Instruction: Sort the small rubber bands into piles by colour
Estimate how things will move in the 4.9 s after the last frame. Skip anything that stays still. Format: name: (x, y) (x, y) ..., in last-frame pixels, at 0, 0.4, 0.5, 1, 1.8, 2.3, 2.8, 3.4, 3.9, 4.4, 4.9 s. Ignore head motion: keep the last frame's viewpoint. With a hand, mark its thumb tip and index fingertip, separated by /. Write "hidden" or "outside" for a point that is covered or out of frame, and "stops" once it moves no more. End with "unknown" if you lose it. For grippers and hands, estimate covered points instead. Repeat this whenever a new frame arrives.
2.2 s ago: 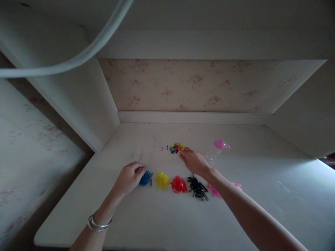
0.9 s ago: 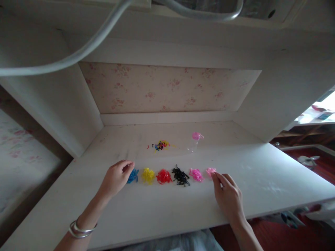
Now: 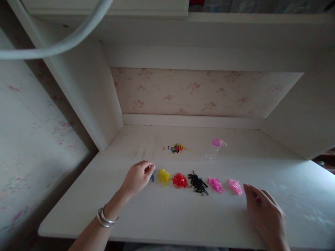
light pink rubber band: hidden hidden hidden hidden (180, 149) (190, 153) (246, 185) hidden hidden hidden hidden
left hand: (154, 166)/(155, 168) (158, 167)/(159, 170) (157, 167)/(158, 170) (154, 166)/(155, 172) (154, 166)/(155, 171) (155, 167)/(156, 170) (158, 166)/(158, 169) (158, 165)/(157, 168) (169, 160)/(169, 163) (181, 149)/(181, 148) (180, 147)/(180, 148)
right hand: (245, 188)/(244, 189) (199, 168)/(196, 172) (189, 160)/(187, 162) (179, 152)/(178, 154) (181, 150)/(181, 154) (193, 155)/(191, 158) (248, 190)/(246, 189) (247, 190)/(242, 187) stops

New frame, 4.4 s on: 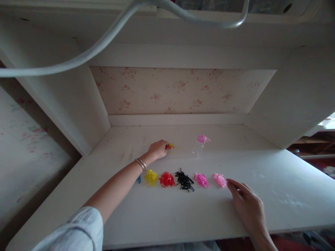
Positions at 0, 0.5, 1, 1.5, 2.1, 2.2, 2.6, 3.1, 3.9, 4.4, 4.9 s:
light pink rubber band: hidden hidden (167, 145) (200, 169) hidden hidden hidden hidden hidden hidden hidden
left hand: (169, 148)/(169, 147) (167, 146)/(168, 147) (168, 145)/(169, 146) (201, 171)/(200, 170) (210, 167)/(214, 166) (203, 160)/(206, 159) (144, 164)/(146, 162) (114, 196)/(117, 191) (113, 195)/(117, 191) (115, 195)/(118, 191) (115, 196)/(119, 190)
right hand: (229, 184)/(227, 183) (229, 184)/(226, 182) (228, 183)/(226, 181) (241, 184)/(240, 180) (243, 184)/(242, 180) (243, 184)/(241, 180) (228, 178)/(225, 176) (175, 157)/(173, 159) (164, 150)/(162, 151) (164, 152)/(166, 153) (166, 151)/(165, 152)

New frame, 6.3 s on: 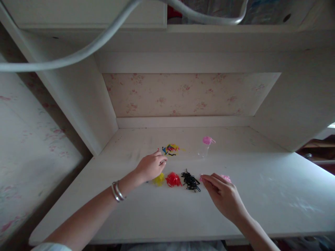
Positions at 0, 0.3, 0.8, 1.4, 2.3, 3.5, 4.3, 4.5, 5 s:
black rubber band: hidden hidden (175, 150) (192, 174) hidden hidden hidden hidden hidden
black rubber band: (172, 154) (172, 154) (172, 154) (172, 154) (172, 154) (173, 151) (194, 178) hidden hidden
left hand: (165, 162)/(167, 162) (173, 156)/(172, 154) (173, 154)/(173, 155) (191, 174)/(190, 177) (138, 190)/(141, 190) (139, 194)/(142, 192) (144, 192)/(146, 190) (155, 179)/(158, 180) (165, 156)/(165, 158)
right hand: (205, 182)/(200, 180) (218, 196)/(214, 193) (219, 196)/(215, 193) (217, 195)/(213, 193) (178, 158)/(177, 160) (175, 152)/(174, 155) (197, 179)/(194, 183) (200, 179)/(195, 182) (213, 201)/(209, 199)

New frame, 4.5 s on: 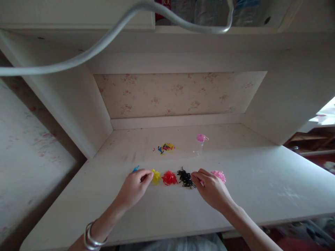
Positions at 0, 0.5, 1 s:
left hand: (151, 177)/(154, 179) (161, 155)/(161, 157) (162, 153)/(162, 154)
right hand: (194, 175)/(190, 178) (208, 195)/(204, 194) (205, 196)/(201, 193)

